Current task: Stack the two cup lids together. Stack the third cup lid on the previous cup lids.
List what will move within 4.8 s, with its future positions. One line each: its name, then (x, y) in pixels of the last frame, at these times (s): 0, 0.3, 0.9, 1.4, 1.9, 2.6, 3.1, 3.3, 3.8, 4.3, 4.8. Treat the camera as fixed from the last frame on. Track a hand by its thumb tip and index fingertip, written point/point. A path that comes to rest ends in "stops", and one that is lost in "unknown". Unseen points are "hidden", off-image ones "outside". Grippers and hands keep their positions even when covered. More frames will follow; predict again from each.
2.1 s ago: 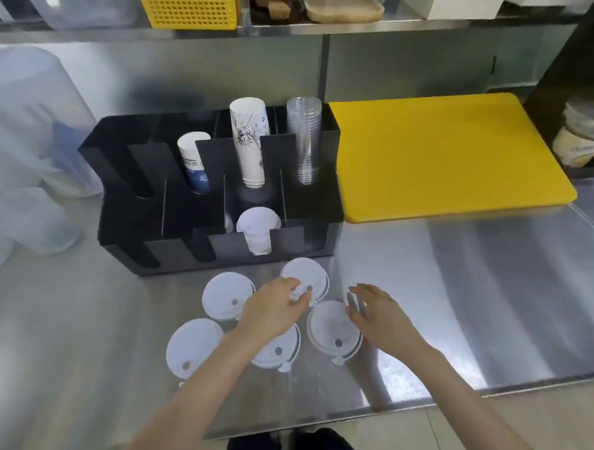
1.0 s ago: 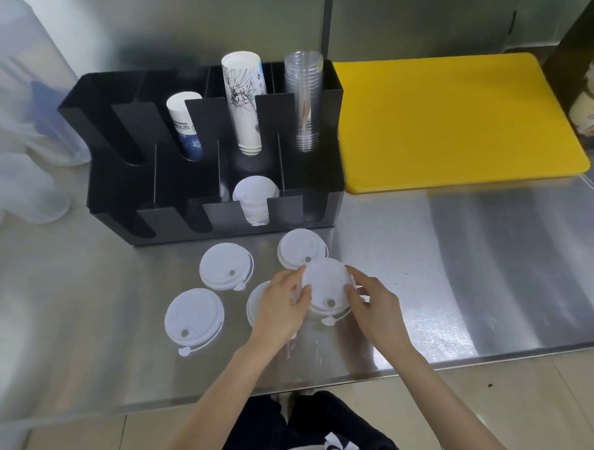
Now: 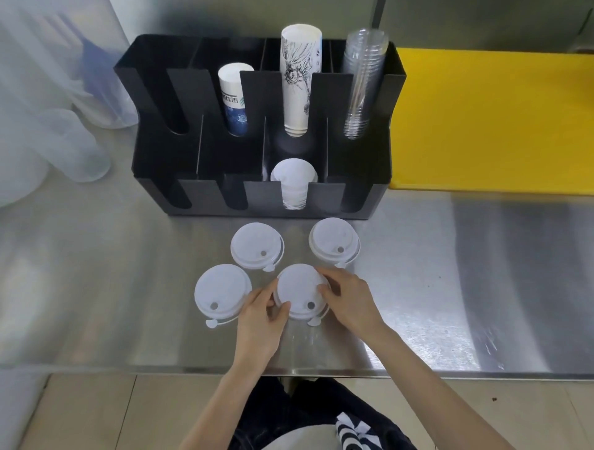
white plastic cup lid: (334, 240) (334, 240) (334, 235) (332, 239) (301, 278) (300, 291) (301, 293) (301, 292) (301, 293) (293, 292) (293, 292)
left hand: (288, 300)/(282, 273) (287, 293)/(278, 267) (334, 249)/(319, 210) (332, 253)/(317, 213) (303, 297)/(283, 255) (300, 309)/(281, 269) (297, 312)/(283, 270) (297, 310)/(281, 267) (300, 309)/(285, 265) (281, 305)/(258, 260) (240, 308)/(208, 265)
right hand: (321, 284)/(311, 264) (322, 280)/(313, 265) (347, 243)/(352, 227) (350, 237)/(349, 228) (322, 271)/(318, 260) (318, 285)/(315, 270) (320, 290)/(317, 275) (319, 288)/(318, 271) (317, 293)/(316, 275) (298, 282)/(297, 258) (243, 294)/(245, 272)

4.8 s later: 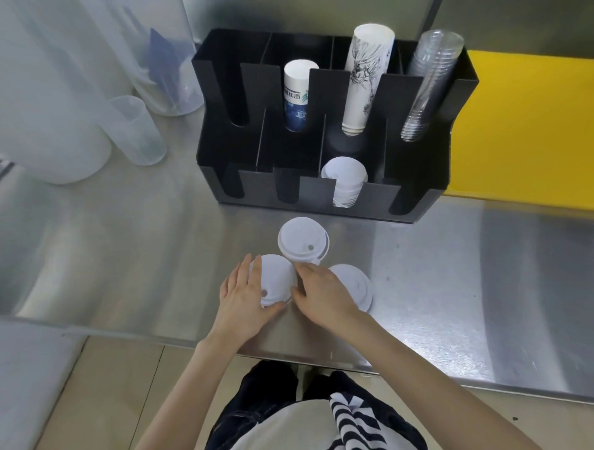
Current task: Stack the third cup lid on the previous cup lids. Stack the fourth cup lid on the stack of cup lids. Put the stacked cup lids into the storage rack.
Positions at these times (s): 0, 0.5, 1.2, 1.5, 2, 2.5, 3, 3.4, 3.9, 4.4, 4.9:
white plastic cup lid: (273, 279) (276, 267) (334, 282) (345, 289) (342, 288) (329, 280) (329, 283) (329, 283) (329, 283) (329, 283) hidden
white plastic cup lid: (303, 239) (303, 239) (303, 239) (303, 239) (303, 239) (303, 239) (303, 239) (300, 231) (298, 226) (321, 243) (331, 273)
left hand: (289, 298)/(259, 254) (281, 282)/(257, 243) (313, 284)/(314, 281) (326, 295)/(321, 288) (317, 284)/(318, 275) (315, 278)/(314, 255) (301, 252)/(289, 221) (302, 246)/(287, 211) (294, 242)/(284, 202) (308, 254)/(305, 225) (311, 268)/(311, 251)
right hand: (293, 285)/(294, 264) (293, 266)/(296, 247) (358, 270)/(350, 259) (369, 276)/(361, 266) (360, 279)/(359, 271) (347, 277)/(349, 262) (330, 242)/(330, 231) (315, 232)/(313, 219) (317, 215)/(319, 203) (342, 241)/(346, 233) (353, 272)/(354, 261)

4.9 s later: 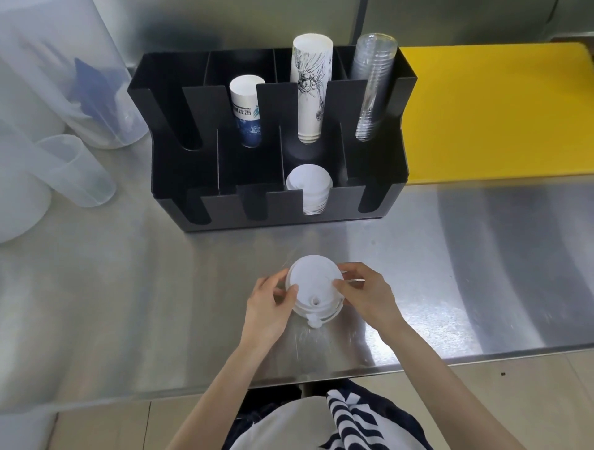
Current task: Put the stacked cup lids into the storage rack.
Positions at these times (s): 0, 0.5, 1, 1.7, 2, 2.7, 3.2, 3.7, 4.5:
white plastic cup lid: (315, 283) (314, 289) (312, 285) (298, 267) (297, 268) (300, 230) (306, 169) (311, 155) (314, 170)
left hand: (294, 283)/(291, 266) (296, 290)/(290, 275) (297, 284)/(290, 273) (277, 271)/(275, 264) (280, 272)/(273, 251) (307, 255)/(269, 204) (309, 193)/(276, 138) (314, 174)/(296, 123) (316, 182)/(300, 140)
right hand: (336, 279)/(335, 267) (337, 282)/(336, 270) (336, 280)/(333, 273) (311, 284)/(308, 294) (308, 290)/(303, 302) (309, 256)/(306, 267) (312, 196)/(303, 207) (313, 181)/(303, 192) (314, 193)/(309, 201)

